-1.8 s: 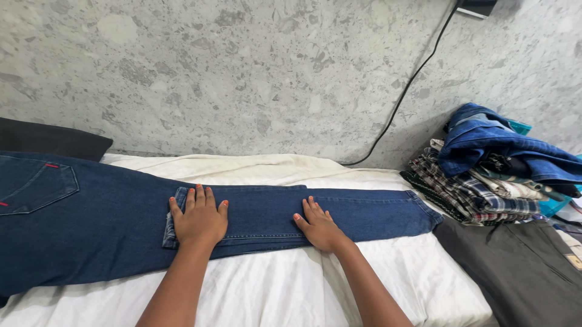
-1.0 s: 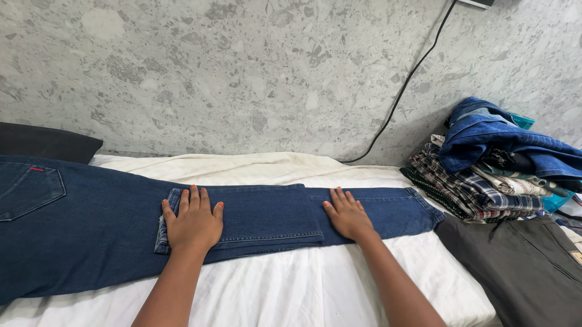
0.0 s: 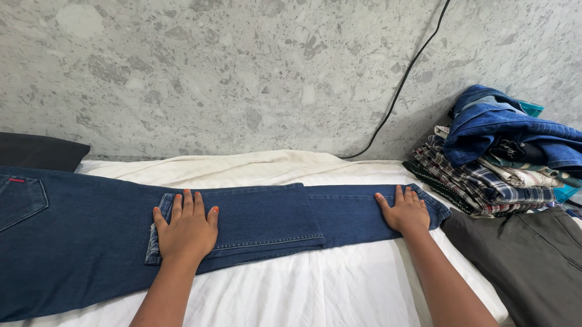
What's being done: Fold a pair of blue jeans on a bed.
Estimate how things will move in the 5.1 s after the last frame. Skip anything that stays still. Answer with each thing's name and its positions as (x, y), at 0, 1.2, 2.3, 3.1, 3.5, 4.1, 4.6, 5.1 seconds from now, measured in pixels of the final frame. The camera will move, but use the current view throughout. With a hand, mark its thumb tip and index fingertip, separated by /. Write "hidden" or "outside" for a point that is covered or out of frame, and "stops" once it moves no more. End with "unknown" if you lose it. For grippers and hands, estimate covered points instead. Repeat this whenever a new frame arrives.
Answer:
left hand: (212, 209)/(195, 193) (208, 208)/(192, 191) (213, 203)/(196, 189) (211, 203)/(196, 189) (221, 208)/(215, 215) (224, 213)/(217, 198) (225, 217)/(217, 199) (225, 218)/(217, 199)
right hand: (377, 194)/(401, 184) (257, 205)/(273, 184) (266, 199)/(290, 184) (279, 205)/(289, 196) (289, 204)/(289, 202) (290, 211)/(304, 191) (319, 207)/(330, 190) (360, 205)/(377, 190)

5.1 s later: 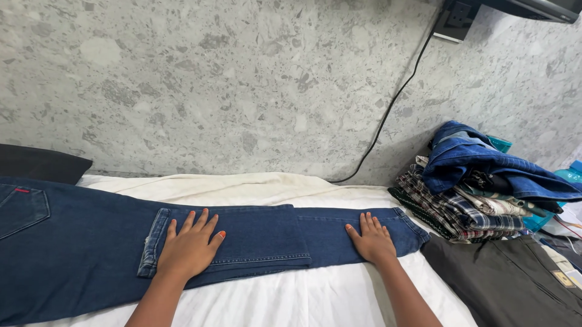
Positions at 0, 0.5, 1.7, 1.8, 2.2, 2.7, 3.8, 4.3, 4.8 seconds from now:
left hand: (221, 234)/(214, 215) (224, 235)/(216, 217) (184, 218)/(169, 191) (202, 214)/(189, 190) (210, 223)/(199, 207) (197, 223)/(177, 208) (202, 223)/(192, 208) (203, 224)/(194, 208) (203, 226)/(196, 209)
right hand: (347, 225)/(364, 212) (374, 219)/(394, 210) (244, 224)/(259, 211) (231, 225)/(243, 209) (243, 222)/(253, 206) (256, 222)/(280, 207) (269, 219)/(280, 204) (285, 213)/(294, 201) (325, 217)/(332, 205)

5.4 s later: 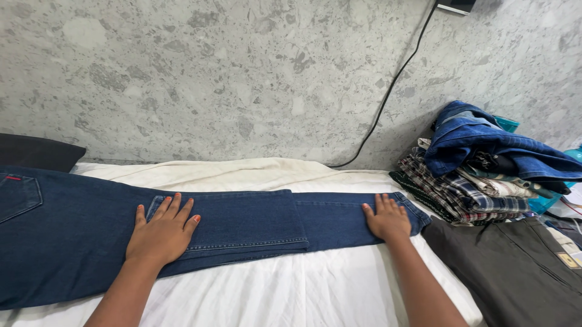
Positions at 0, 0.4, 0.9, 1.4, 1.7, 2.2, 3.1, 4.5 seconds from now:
dark blue jeans with red pocket stitching: (160, 232) (160, 232) (140, 235) (139, 235) (142, 235) (136, 234) (60, 231) (55, 235)
left hand: (197, 217)/(190, 202) (199, 213)/(208, 205) (147, 221)/(126, 224) (147, 219)/(139, 218) (143, 215)/(136, 205) (143, 213)/(145, 207) (123, 190)/(143, 211) (136, 210)/(128, 209)
right hand: (365, 205)/(378, 194) (339, 189)/(339, 186) (292, 211)/(299, 215) (381, 204)/(405, 199) (398, 208)/(414, 207) (356, 113)/(359, 119) (147, 209)/(155, 202) (278, 247)/(285, 213)

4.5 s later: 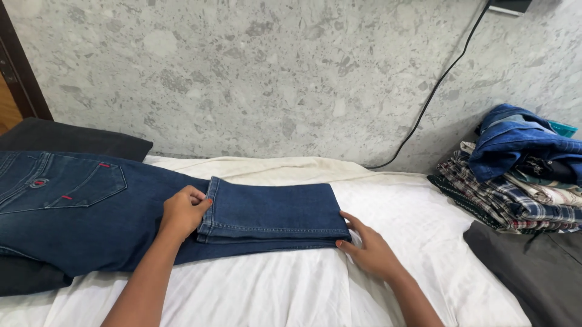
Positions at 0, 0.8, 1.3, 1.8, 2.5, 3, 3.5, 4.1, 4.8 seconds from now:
left hand: (209, 200)/(202, 199) (211, 205)/(215, 200) (242, 192)/(243, 184) (251, 201)/(240, 186) (216, 204)/(210, 186) (254, 196)/(244, 178) (238, 206)/(233, 191) (214, 206)/(207, 188) (212, 199)/(199, 198)
right hand: (337, 243)/(341, 212) (334, 246)/(331, 226) (286, 205)/(295, 188) (276, 205)/(283, 189) (309, 204)/(319, 190) (276, 206)/(286, 186) (289, 208)/(299, 193) (300, 209)/(317, 195) (298, 211)/(308, 199)

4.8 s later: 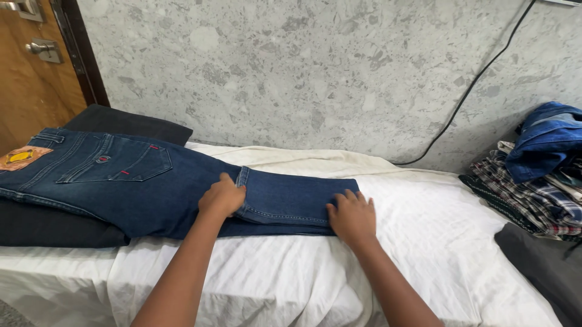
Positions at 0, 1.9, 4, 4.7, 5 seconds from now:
dark blue jeans with red pocket stitching: (193, 191) (228, 201) (246, 207) (249, 207) (251, 200)
right hand: (326, 205)/(336, 194) (482, 221)/(493, 209) (492, 223)/(491, 216) (453, 252)/(446, 235) (447, 239)/(437, 227)

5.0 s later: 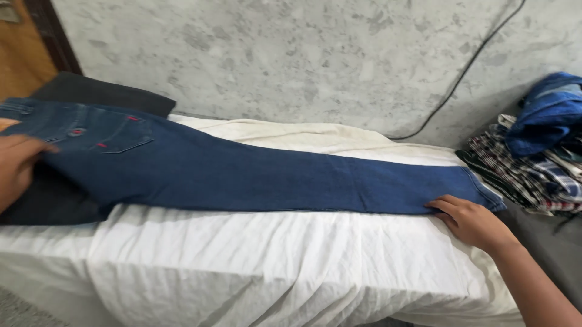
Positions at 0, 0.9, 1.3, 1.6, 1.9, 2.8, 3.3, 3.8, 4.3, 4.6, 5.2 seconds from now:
dark blue jeans with red pocket stitching: (241, 179) (236, 100) (233, 134) (217, 184) (209, 197) (241, 171) (235, 170) (221, 186) (219, 179) (218, 181) (216, 193)
left hand: (33, 156)/(47, 156) outside (7, 2)/outside (45, 111)/(36, 99) outside outside unknown
right hand: (439, 216)/(430, 204) (498, 125)/(490, 121) (464, 129)/(457, 126) (412, 162)/(412, 161) (412, 164)/(421, 167) (460, 180)/(474, 184) (462, 163)/(483, 163) (409, 165)/(415, 155) (342, 166)/(350, 161) (394, 157)/(405, 152) (456, 177)/(472, 167)

